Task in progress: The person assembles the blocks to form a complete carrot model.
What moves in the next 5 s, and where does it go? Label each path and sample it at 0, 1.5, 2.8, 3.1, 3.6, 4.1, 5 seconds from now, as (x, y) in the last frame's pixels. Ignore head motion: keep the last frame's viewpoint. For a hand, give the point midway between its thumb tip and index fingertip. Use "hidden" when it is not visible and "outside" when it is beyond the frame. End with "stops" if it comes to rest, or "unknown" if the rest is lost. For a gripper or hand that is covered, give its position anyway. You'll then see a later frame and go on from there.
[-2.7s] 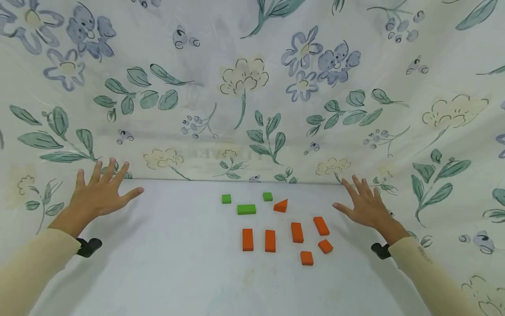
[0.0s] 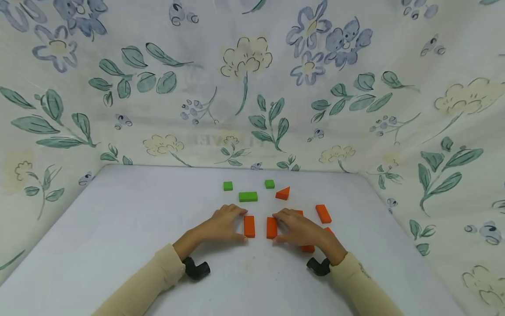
orange rectangular block: (271, 227) (251, 223) stops
left hand: (242, 226) (234, 224) stops
right hand: (267, 230) (245, 225) (246, 224) (264, 209) (298, 215) (296, 221) (286, 215)

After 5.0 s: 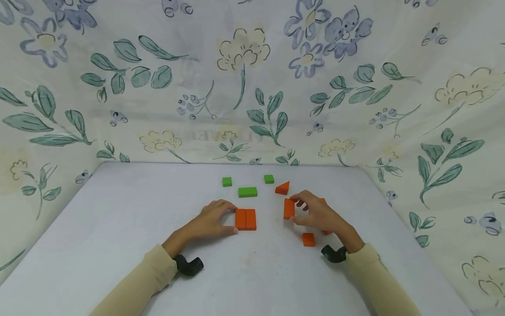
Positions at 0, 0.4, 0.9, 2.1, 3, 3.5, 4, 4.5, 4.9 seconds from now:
orange rectangular block: (289, 209) (279, 210) (269, 210) (261, 220) stops
right hand: (285, 210) (275, 211) (265, 211) (256, 220) (260, 214) (313, 198) (320, 207) (320, 207) (314, 201)

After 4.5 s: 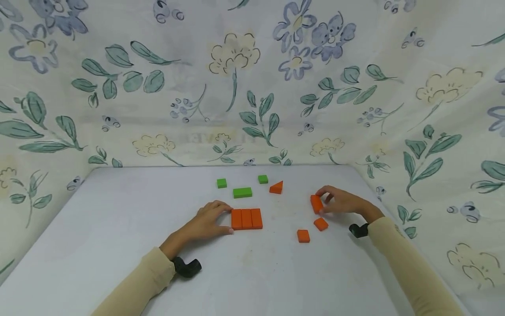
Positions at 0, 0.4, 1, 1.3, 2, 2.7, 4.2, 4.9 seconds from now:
orange rectangular block: (316, 204) (310, 198) (293, 200) (287, 203) (298, 207) stops
small orange square block: (303, 236) (303, 236) (303, 236) (303, 236) (303, 236) (302, 235) (300, 236) (270, 225)
right hand: (313, 204) (307, 199) (288, 201) (282, 204) (290, 209) (299, 240) (299, 238) (269, 228)

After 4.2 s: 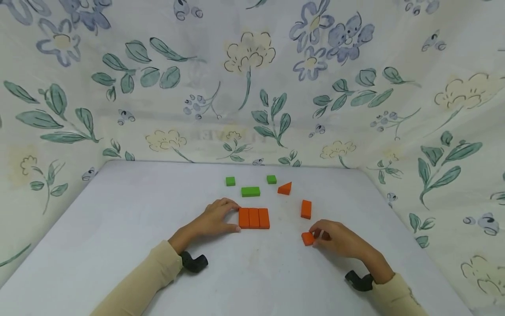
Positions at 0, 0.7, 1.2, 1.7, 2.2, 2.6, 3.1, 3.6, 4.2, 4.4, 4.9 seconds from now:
small orange square block: (308, 238) (278, 226) (256, 228) (253, 229) stops
small orange square block: (326, 233) (326, 233) (326, 233) (326, 233) (326, 233) (326, 233) (326, 233) (326, 233) (330, 227) (330, 226) (317, 214)
right hand: (307, 239) (277, 228) (255, 229) (252, 232) (249, 233) (249, 235) (280, 220) (334, 225) (328, 226) (327, 226) (314, 217)

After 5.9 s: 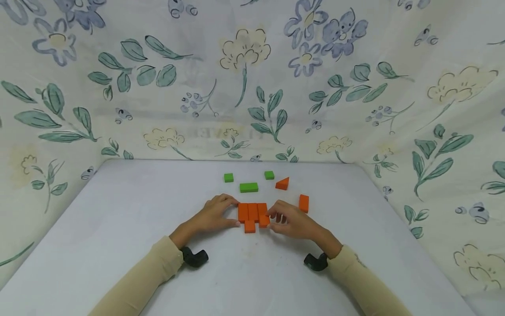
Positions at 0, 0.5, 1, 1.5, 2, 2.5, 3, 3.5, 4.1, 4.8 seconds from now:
orange rectangular block: (304, 203) (304, 203) (304, 203) (304, 203) (304, 203) (303, 202) (302, 202) (303, 203) (291, 202) (260, 230)
right hand: (263, 223) (261, 226) (259, 228) (258, 229) (287, 197) (300, 206) (301, 210) (301, 209) (290, 205) (260, 233)

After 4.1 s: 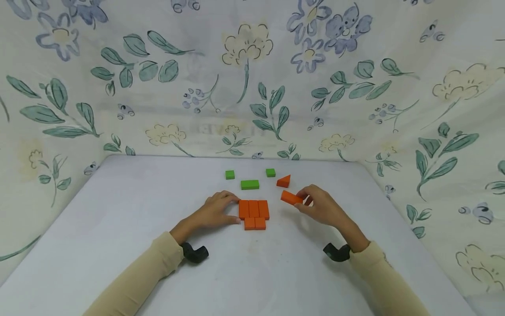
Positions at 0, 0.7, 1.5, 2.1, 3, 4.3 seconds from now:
orange rectangular block: (292, 199) (260, 227) (256, 235) stops
right hand: (291, 203) (260, 230) (257, 236) (255, 235) (271, 188) (284, 185)

